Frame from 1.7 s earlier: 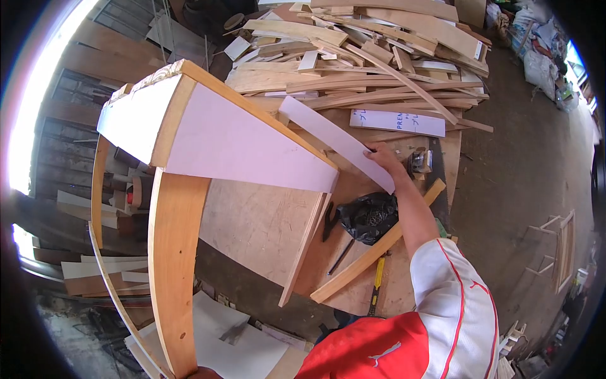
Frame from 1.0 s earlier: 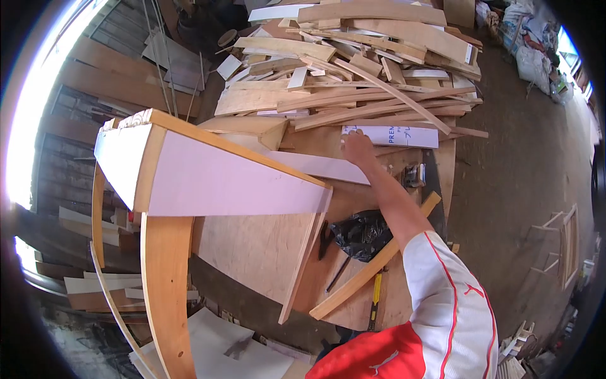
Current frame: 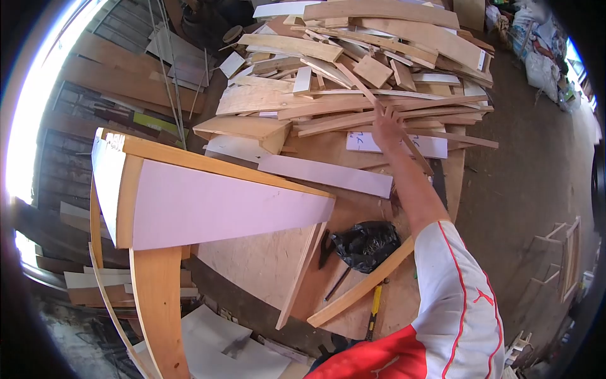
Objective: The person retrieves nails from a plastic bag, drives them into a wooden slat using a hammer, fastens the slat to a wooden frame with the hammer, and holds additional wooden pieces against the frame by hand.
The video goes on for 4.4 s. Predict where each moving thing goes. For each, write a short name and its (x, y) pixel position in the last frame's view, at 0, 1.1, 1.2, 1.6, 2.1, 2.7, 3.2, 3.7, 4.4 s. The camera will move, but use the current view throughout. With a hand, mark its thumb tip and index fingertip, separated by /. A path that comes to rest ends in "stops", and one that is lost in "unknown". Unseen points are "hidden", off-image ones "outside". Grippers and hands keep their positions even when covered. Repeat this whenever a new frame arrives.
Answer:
white laminated plank: (327, 174) (333, 184) (335, 180) (375, 248) (261, 367) (257, 367) (254, 367) (254, 373) outside
black plastic bag: (365, 245) (365, 245) (365, 245) (365, 245) (365, 245) (360, 250) (281, 265) (250, 262) (250, 262)
long yellowish wooden slat: (377, 275) (377, 275) (377, 275) (377, 275) (377, 275) (377, 275) (377, 275) (377, 275) (363, 277)
left hand: outside (277, 328)/(282, 327) (278, 328)/(282, 327) (299, 334)/(296, 325) (271, 365)/(261, 353) (257, 367)/(243, 354) (258, 367)/(243, 355) (259, 373)/(243, 361) outside/(223, 373)
right hand: (377, 123)/(378, 105) (373, 213)/(368, 187) (381, 220)/(380, 192) (393, 310)/(401, 288) (348, 323)/(352, 303) (364, 250)/(361, 239) (285, 267)/(281, 261) (313, 273)/(311, 264) (344, 301)/(331, 292)

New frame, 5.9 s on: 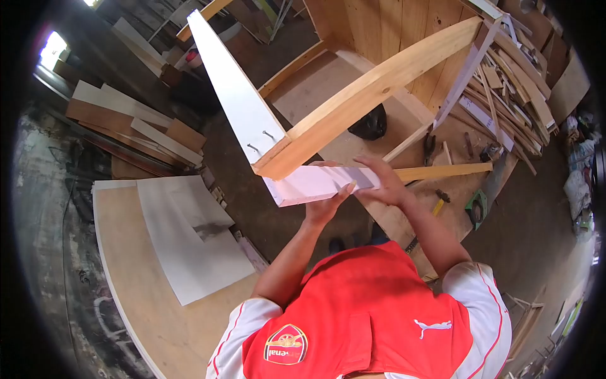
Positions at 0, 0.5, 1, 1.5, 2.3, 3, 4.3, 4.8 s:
white laminated plank: (327, 182) (327, 179) (327, 177) (333, 175) (341, 171) (446, 156) (401, 146) (359, 146)
wooden furniture frame with white panels: (346, 90) (346, 90) (337, 76) (338, 76) (382, 64) (379, 64) (352, 75) (359, 65)
left hand: (353, 185)/(328, 164) (229, 176)/(255, 134) (258, 169)/(271, 125) (292, 156)/(289, 145) (295, 117)/(292, 102) (295, 124)/(293, 104) (289, 143)/(284, 130) (295, 122)/(292, 111)
right hand: (360, 193)/(358, 158) (338, 188)/(320, 165) (332, 181)/(317, 164) (332, 181)/(323, 163) (347, 174)/(338, 155) (422, 157)/(432, 143) (386, 166)/(390, 155) (363, 164)/(366, 145)

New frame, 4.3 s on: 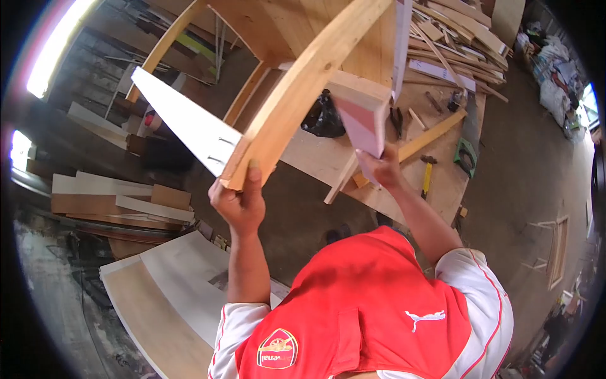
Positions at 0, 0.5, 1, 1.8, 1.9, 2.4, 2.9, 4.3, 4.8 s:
white laminated plank: (365, 128) (324, 144) (312, 142) (306, 186) (314, 187) (323, 161) (323, 159) (322, 167) (321, 172)
wooden furniture frame with white panels: (289, 81) (289, 69) (287, 66) (287, 86) (288, 86) (287, 90) (291, 83) (294, 96) (294, 96)
left hand: (253, 164)/(246, 154) (250, 143)/(246, 135) (247, 142)/(241, 135) (249, 171)/(241, 162) (249, 176)/(238, 166) (249, 177)/(238, 167) (247, 179)/(251, 178) (276, 218)/(285, 159) (280, 188)/(297, 154)
right hand: (359, 152)/(358, 141) (335, 159)/(330, 140) (322, 161)/(319, 149) (322, 185)/(307, 166) (326, 187)/(308, 169) (328, 167)/(313, 147) (324, 163)/(314, 145) (363, 153)/(358, 142) (360, 151)/(358, 147)

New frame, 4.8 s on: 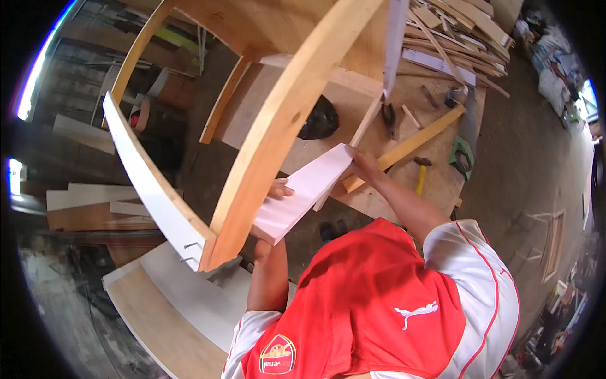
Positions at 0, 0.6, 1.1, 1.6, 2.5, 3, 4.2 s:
left hand: (258, 234)/(274, 190) (238, 268)/(259, 203) (223, 270)/(259, 210) (226, 270)/(253, 206) (232, 272)/(247, 213) (228, 271)/(233, 211) (220, 229)/(246, 214)

